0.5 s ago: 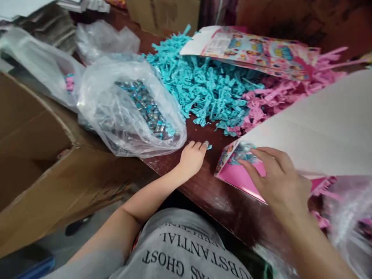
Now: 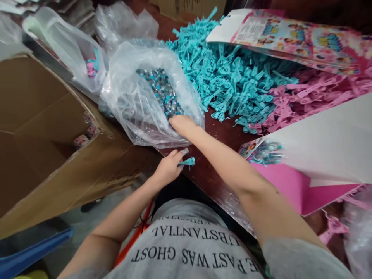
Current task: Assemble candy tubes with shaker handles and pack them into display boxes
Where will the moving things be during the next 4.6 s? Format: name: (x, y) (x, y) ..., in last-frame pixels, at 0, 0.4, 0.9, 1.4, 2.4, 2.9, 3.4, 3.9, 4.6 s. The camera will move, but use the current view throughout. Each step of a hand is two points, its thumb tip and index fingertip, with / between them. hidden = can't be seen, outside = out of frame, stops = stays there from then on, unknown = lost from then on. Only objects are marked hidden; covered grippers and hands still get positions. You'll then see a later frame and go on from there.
pink display box with white lid: (305, 161) (305, 161) (305, 161) (305, 161) (305, 161) (305, 161) (319, 153) (318, 156) (321, 161)
teal shaker handle: (188, 162) (177, 152) (181, 155) (169, 155) (209, 167) (258, 183) (271, 166) (269, 167) hidden
clear candy tube with blue cap: (172, 120) (187, 146) (188, 155) (176, 151) (215, 160) (265, 184) (269, 162) (260, 165) hidden
clear candy tube with blue cap: hidden hidden hidden hidden (216, 171) (264, 188) (268, 166) (263, 169) hidden
left hand: (179, 163)/(183, 162) (178, 156)/(178, 153) (175, 159)/(187, 155) (168, 158)/(173, 158) (212, 172)/(207, 167) (252, 192)/(247, 157) (257, 182)/(249, 147) (252, 181)/(247, 151) (257, 134)/(255, 115)
right hand: (174, 122)/(171, 125) (190, 149)/(187, 143) (188, 159)/(184, 153) (174, 149)/(179, 150) (219, 163)/(220, 175) (265, 190)/(261, 179) (268, 169)/(270, 168) (259, 173)/(262, 170) (286, 168)/(309, 146)

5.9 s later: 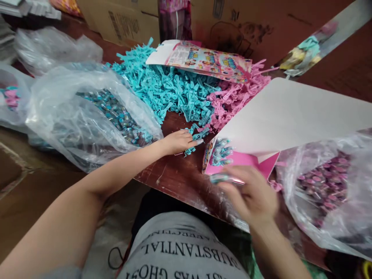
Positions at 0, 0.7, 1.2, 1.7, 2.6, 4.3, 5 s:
teal shaker handle: (190, 148) (158, 170) (133, 170) (135, 167) (200, 186) hidden hidden
clear candy tube with blue cap: hidden (164, 167) (137, 166) (133, 159) (207, 184) hidden hidden
clear candy tube with blue cap: hidden hidden hidden (127, 129) (208, 189) hidden hidden
teal shaker handle: hidden hidden hidden hidden (185, 146) hidden (121, 175)
left hand: (188, 140)/(201, 142) (157, 172)/(158, 177) (130, 172)/(135, 176) (140, 171)/(139, 169) (201, 188)/(201, 181) unknown

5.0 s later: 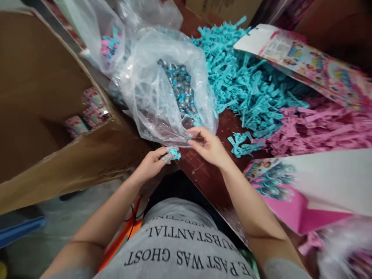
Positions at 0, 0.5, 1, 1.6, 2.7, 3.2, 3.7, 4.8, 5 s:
pink display box with white lid: (308, 186) (308, 186) (308, 186) (308, 186) (343, 180) (339, 175) (336, 175) (306, 191) (306, 191)
teal shaker handle: (174, 153) (181, 155) (175, 153) (219, 176) (300, 182) (297, 177) (293, 176) stops
clear candy tube with blue cap: (192, 136) (186, 153) (174, 144) (225, 169) (316, 183) (309, 180) (301, 176) stops
clear candy tube with blue cap: hidden hidden (186, 113) (225, 180) (312, 188) (308, 185) (300, 180) stops
left hand: (175, 158)/(177, 158) (177, 157)/(184, 154) (182, 158)/(177, 154) (217, 179)/(217, 174) (288, 162)/(287, 156) (284, 161)/(290, 157) (283, 161)/(290, 158) (307, 165)/(291, 155) (321, 169)/(300, 160)
right hand: (188, 140)/(185, 131) (186, 151)/(191, 158) (186, 120)/(183, 115) (225, 178)/(225, 180) (312, 188)/(307, 184) (308, 184)/(301, 180) (302, 182)/(297, 177) stops

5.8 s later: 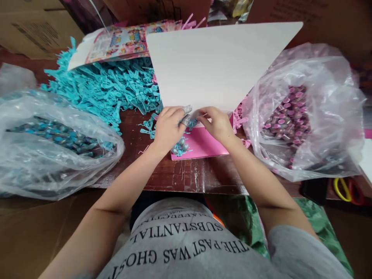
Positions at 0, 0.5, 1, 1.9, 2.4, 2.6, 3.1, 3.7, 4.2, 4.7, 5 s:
teal shaker handle: hidden (158, 130) (136, 148) (93, 183) (91, 190) (84, 193) (88, 192) (110, 185) (158, 176) (207, 127) (192, 131)
clear candy tube with blue cap: hidden hidden hidden (94, 175) (93, 185) (90, 184) (84, 185) (118, 173) (169, 171) (217, 125) (200, 126)
clear candy tube with blue cap: hidden hidden hidden hidden hidden hidden (105, 172) (122, 184) (170, 177) (219, 129) (204, 129)
left hand: (184, 117)/(186, 113) (166, 126)/(169, 122) unknown
right hand: (199, 117)/(197, 113) (202, 126)/(205, 109) (86, 151)/(81, 146) (91, 179)/(93, 177) (82, 189)/(98, 182) (82, 166)/(100, 173) (101, 173)/(99, 167) (123, 186)/(121, 185) (172, 176)/(174, 176) (212, 132)/(209, 124) (201, 132)/(198, 128)

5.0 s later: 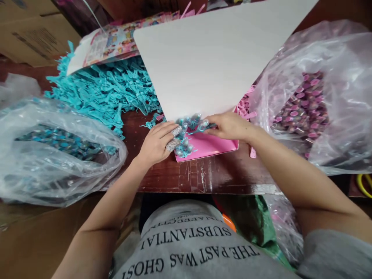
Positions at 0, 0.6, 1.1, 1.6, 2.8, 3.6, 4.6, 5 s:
pink display box with white lid: (209, 102) (209, 102) (209, 102) (210, 109) (207, 130) stops
teal shaker handle: (196, 130) (188, 132) hidden hidden hidden hidden hidden hidden
clear candy tube with blue cap: (204, 124) (190, 128) hidden hidden hidden hidden hidden hidden
clear candy tube with blue cap: (208, 127) (193, 131) hidden hidden hidden hidden hidden hidden
teal shaker handle: hidden hidden (139, 126) (148, 130) (88, 198) (86, 200) (122, 186) (167, 177)
clear candy tube with blue cap: hidden hidden hidden hidden (89, 188) (80, 194) (129, 175) (180, 170)
clear candy tube with blue cap: hidden hidden hidden hidden hidden (85, 159) (132, 185) (181, 176)
left hand: (177, 141)/(180, 136) (153, 128)/(142, 119) (139, 134)/(136, 126) (155, 122)/(158, 126) (86, 201)/(94, 195) (82, 201)/(90, 201) (122, 189)/(126, 187) (168, 179)/(169, 173)
right hand: (205, 131)/(201, 126) (194, 131)/(196, 131) (194, 130)/(195, 129) (190, 133)/(193, 114) (90, 185)/(83, 186) (86, 166)/(91, 165) (128, 184)/(141, 188) (183, 178)/(182, 178)

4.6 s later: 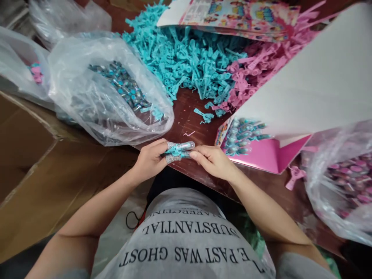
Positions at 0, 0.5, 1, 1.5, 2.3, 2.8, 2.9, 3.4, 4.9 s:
teal shaker handle: (175, 152) (225, 165) (256, 143) (254, 142) hidden hidden hidden hidden hidden
clear candy tube with blue cap: (186, 146) (240, 165) (267, 145) (259, 139) hidden hidden hidden hidden hidden
clear candy tube with blue cap: (187, 155) (239, 170) (268, 149) (259, 144) hidden hidden hidden hidden hidden
teal shaker handle: (204, 115) (204, 115) (204, 115) (205, 112) (149, 139) (144, 144) (144, 145) (147, 147) (141, 143)
clear candy tube with blue cap: hidden hidden hidden hidden (142, 103) (141, 136) (142, 137) (142, 142) (134, 133)
left hand: (177, 154)/(178, 155) (225, 167)/(228, 162) unknown
right hand: (189, 153)/(189, 162) (257, 174)/(240, 173) (268, 148)/(263, 141) (260, 142)/(260, 141) (145, 106)/(144, 107) (142, 137)/(138, 135) (142, 140)/(138, 139) (137, 140)/(149, 148) (145, 118)/(144, 109)

